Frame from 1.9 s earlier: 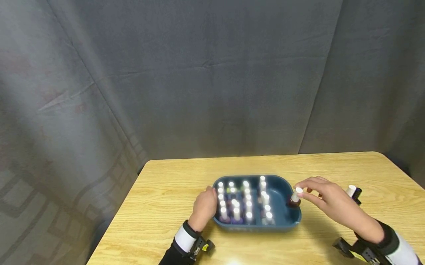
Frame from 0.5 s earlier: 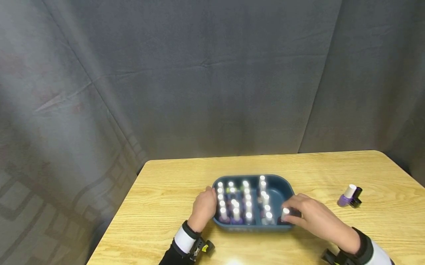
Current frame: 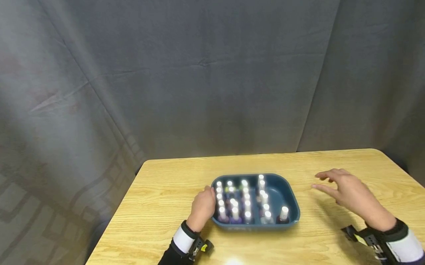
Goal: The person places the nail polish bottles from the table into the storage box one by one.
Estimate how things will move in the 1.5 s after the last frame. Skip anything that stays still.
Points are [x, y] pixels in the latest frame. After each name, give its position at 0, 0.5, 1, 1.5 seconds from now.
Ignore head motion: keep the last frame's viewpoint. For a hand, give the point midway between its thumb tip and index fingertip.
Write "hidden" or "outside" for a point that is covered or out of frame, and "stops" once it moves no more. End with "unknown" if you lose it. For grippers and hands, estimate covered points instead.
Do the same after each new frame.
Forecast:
purple nail polish bottle with white cap: hidden [344, 196] [341, 194] [298, 176]
right hand: [320, 185] [352, 186] [349, 186] [305, 169]

